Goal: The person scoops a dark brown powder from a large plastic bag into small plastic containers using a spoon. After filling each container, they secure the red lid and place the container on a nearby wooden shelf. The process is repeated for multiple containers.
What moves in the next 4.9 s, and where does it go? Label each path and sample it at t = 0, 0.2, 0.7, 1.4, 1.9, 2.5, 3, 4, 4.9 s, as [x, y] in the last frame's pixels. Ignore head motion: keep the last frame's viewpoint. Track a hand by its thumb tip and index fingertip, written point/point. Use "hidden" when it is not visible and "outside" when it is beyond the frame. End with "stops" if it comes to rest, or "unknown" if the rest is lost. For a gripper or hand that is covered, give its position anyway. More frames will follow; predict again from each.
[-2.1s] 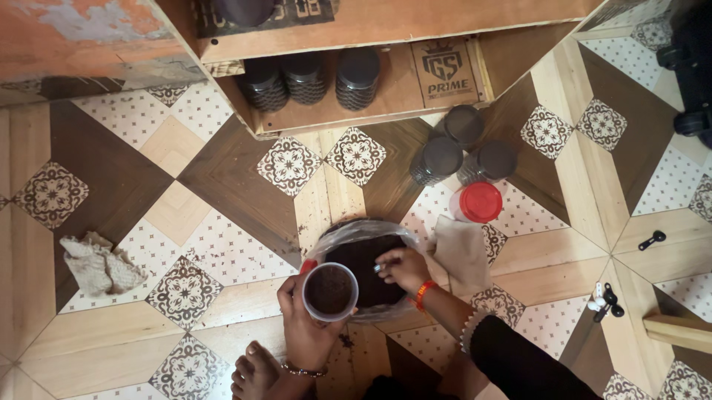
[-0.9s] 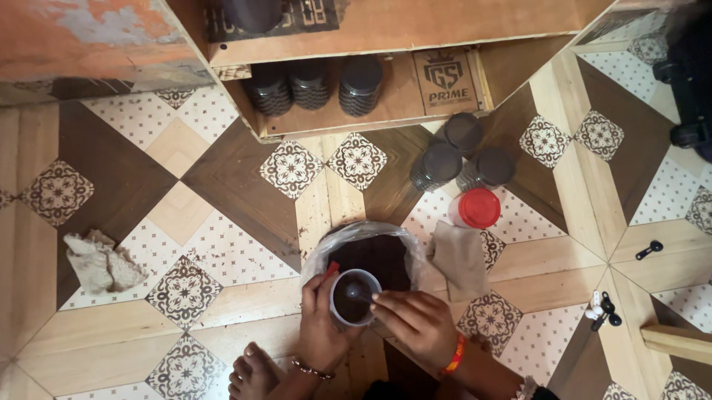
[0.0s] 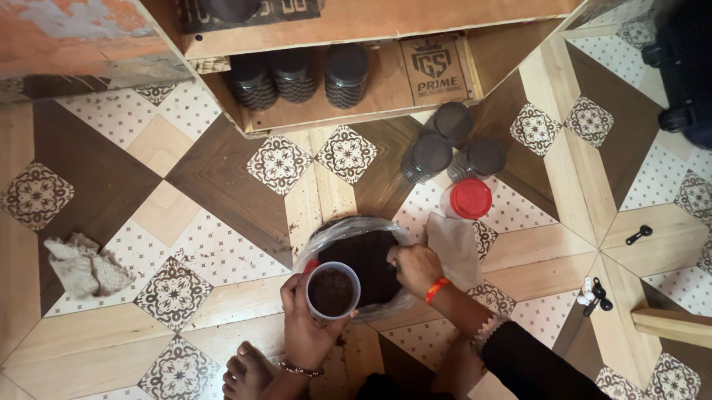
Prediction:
small blue-grey spoon: hidden hidden [371, 276] [376, 274] [386, 269] [354, 290] [362, 285] [371, 279] [373, 284]
left hand: [352, 313]/[308, 265] [350, 312]/[307, 265] [351, 312]/[306, 266] [347, 313]/[302, 268] [353, 318]/[311, 269] [360, 320]/[323, 275] [343, 310]/[300, 275] stops
right hand: [401, 265]/[392, 261] [391, 265]/[382, 263] [374, 277]/[369, 274] [382, 273]/[377, 270] [407, 261]/[401, 253] [387, 298]/[377, 290] [380, 249]/[368, 242] [376, 278]/[370, 277] [377, 281]/[372, 278]

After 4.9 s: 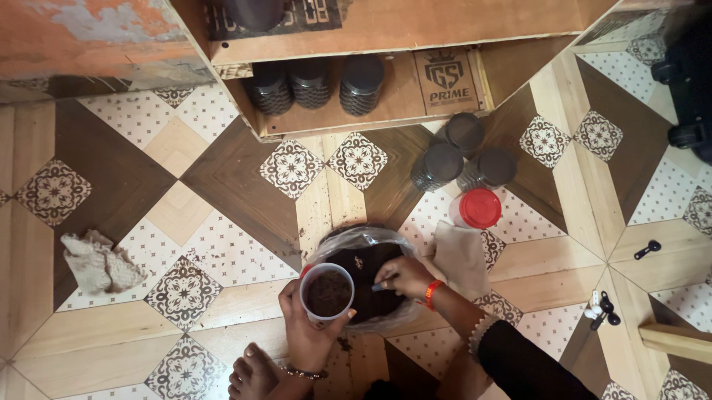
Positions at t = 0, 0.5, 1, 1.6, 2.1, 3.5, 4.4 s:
translucent plastic container: [327, 292] [331, 293] [335, 294] [347, 301] [336, 296] [335, 298] [340, 306]
red round lid: [306, 270] [310, 269] [313, 270] [324, 271] [316, 267] [315, 272] [331, 270]
small blue-grey spoon: [378, 288] [389, 285] [396, 280] [358, 298] [391, 288] [388, 287] [387, 279]
left hand: [352, 312]/[308, 276] [354, 314]/[309, 275] [355, 316]/[312, 271] [362, 323]/[329, 278] [355, 316]/[313, 274] [354, 320]/[312, 273] [367, 330]/[326, 277]
right hand: [383, 285]/[378, 281] [403, 286]/[397, 281] [419, 282]/[412, 276] [396, 313]/[385, 301] [407, 292]/[401, 285] [401, 287]/[397, 280] [418, 288]/[414, 280]

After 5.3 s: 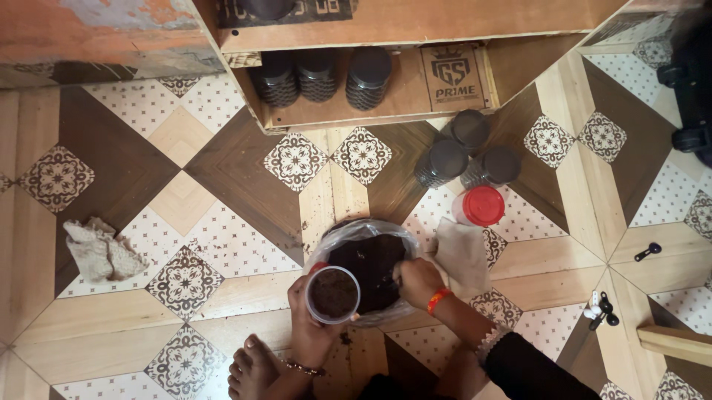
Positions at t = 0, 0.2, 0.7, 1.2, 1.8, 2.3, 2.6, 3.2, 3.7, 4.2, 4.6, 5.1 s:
translucent plastic container: [333, 294] [337, 295] [324, 294] [321, 291] [348, 296] [344, 296] [344, 304] [356, 325] [373, 345] [358, 332] [366, 330] [357, 308]
red round lid: [318, 267] [321, 269] hidden hidden [328, 268] [324, 267] [326, 264] [354, 284] [372, 284] [377, 333] [384, 328] [372, 300]
small blue-grey spoon: [394, 279] [389, 284] [378, 295] [381, 288] [379, 291] [369, 288] [390, 274] hidden hidden hidden hidden hidden
left hand: [356, 315]/[319, 271] [360, 319]/[320, 273] [351, 314]/[312, 274] [347, 311]/[308, 275] [365, 320]/[329, 271] [364, 319]/[329, 272] [356, 323]/[329, 276] [371, 349]/[348, 290] [382, 375]/[368, 310] [374, 353]/[359, 291] [376, 354]/[372, 292] [367, 332]/[353, 273]
right hand: [404, 284]/[397, 281] [392, 284]/[386, 285] [382, 290]/[378, 289] [394, 284]/[391, 281] [405, 288]/[400, 284] [403, 297]/[396, 290] [419, 281]/[416, 273] [393, 286]/[384, 277] [379, 285]/[370, 263] [388, 366]/[356, 325] [391, 363]/[366, 316] [376, 330]/[377, 262]

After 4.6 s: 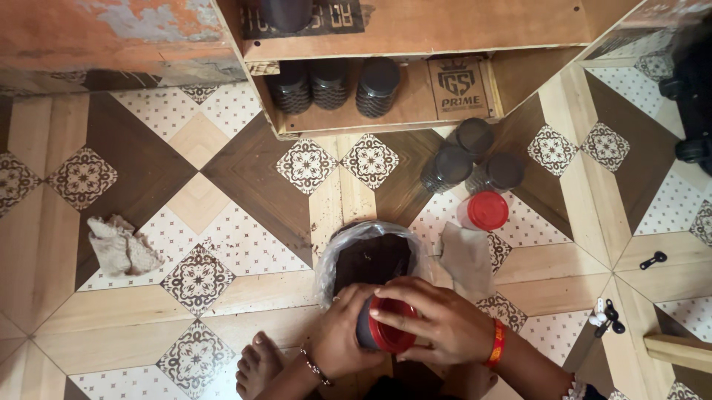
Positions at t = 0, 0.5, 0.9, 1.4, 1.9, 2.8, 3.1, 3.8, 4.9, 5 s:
translucent plastic container: [375, 327] [366, 305] [372, 320] [360, 295] [376, 302] [361, 299] [365, 305] [375, 320] [354, 313] [372, 319]
red round lid: [393, 323] [381, 298] [394, 319] [354, 271] [371, 273] [362, 288] [368, 295] [384, 311] [351, 286] [366, 296]
smooth beige cloth: [466, 260] [466, 260] [466, 260] [463, 254] [396, 239] [402, 317] [372, 320] [412, 284] [385, 296] [389, 270]
left hand: [384, 351]/[381, 291] [376, 330]/[363, 271] [372, 341]/[377, 287] [358, 306]/[338, 259] [370, 313]/[354, 267] [380, 317]/[324, 266] [381, 322]/[372, 279] [389, 340]/[365, 278] [361, 320]/[345, 270] [362, 340]/[346, 269]
right hand: [399, 358]/[376, 311] [385, 325]/[387, 261] [388, 299]/[394, 282] [472, 267]/[469, 252] [404, 274]/[380, 262] [405, 297]/[386, 306] [358, 348]/[361, 293] [394, 313]/[401, 261] [365, 326]/[398, 262] [370, 354]/[384, 262]

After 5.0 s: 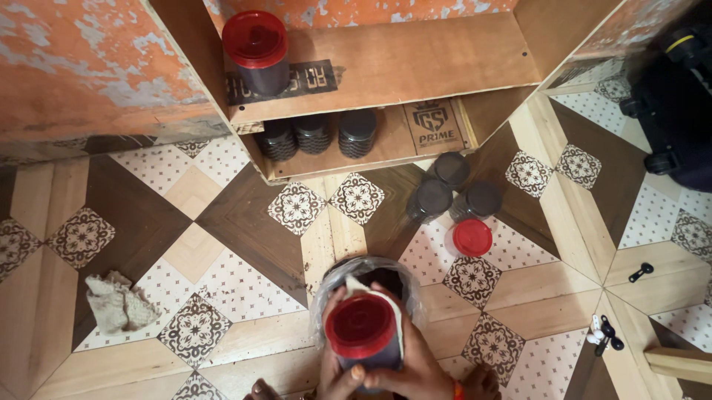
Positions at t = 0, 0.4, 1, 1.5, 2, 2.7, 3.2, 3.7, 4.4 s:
translucent plastic container: [367, 347] [369, 352] [349, 341] [344, 316] [369, 346] [356, 324] [349, 79] [328, 62] [328, 62]
red round lid: [360, 324] [370, 346] [351, 311] [338, 298] [370, 340] [356, 309] [357, 68] [328, 46] [328, 46]
smooth beige cloth: [378, 298] [372, 316] [364, 342] [368, 328] [402, 377] [460, 296] stops
left hand: [358, 368]/[341, 299] [385, 387]/[371, 307] [363, 343]/[350, 308] [342, 333]/[342, 303] [388, 363]/[342, 303] [382, 344]/[337, 292] [371, 345]/[323, 294] [359, 343]/[325, 299] [363, 354]/[344, 314]
right hand: [365, 381]/[375, 291] [395, 388]/[356, 329] [364, 360]/[364, 332] [339, 378]/[345, 336] [404, 332]/[388, 322] [369, 346]/[357, 286] [344, 101]/[368, 53] [362, 104]/[381, 49] [457, 265]/[459, 231]

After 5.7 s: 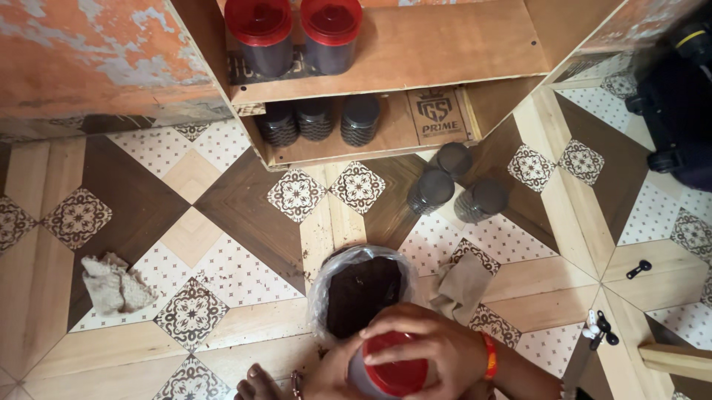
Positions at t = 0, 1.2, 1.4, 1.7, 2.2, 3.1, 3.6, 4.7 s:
small blue-grey spoon: hidden hidden hidden [367, 304] [382, 312] [390, 308] [382, 305] [376, 309]
translucent plastic container: [373, 367] [321, 323] [315, 321] [322, 320] [330, 308] [335, 325] [352, 326] [326, 321]
red round lid: [396, 362] [315, 299] [313, 305] [321, 305] [345, 293] [324, 300] [331, 305] [325, 308]
left hand: outside/[390, 326] [341, 340]/[311, 306] [337, 339]/[310, 311] [337, 333]/[319, 303] [339, 326]/[328, 290] [354, 351]/[327, 304] [367, 357]/[338, 304] [344, 338]/[322, 305]
right hand: outside/[371, 359] [393, 301]/[391, 295] [391, 300]/[386, 291] [372, 305]/[368, 300] [382, 314]/[378, 308] [392, 311]/[390, 303] [392, 312]/[388, 304] [386, 310]/[380, 308]

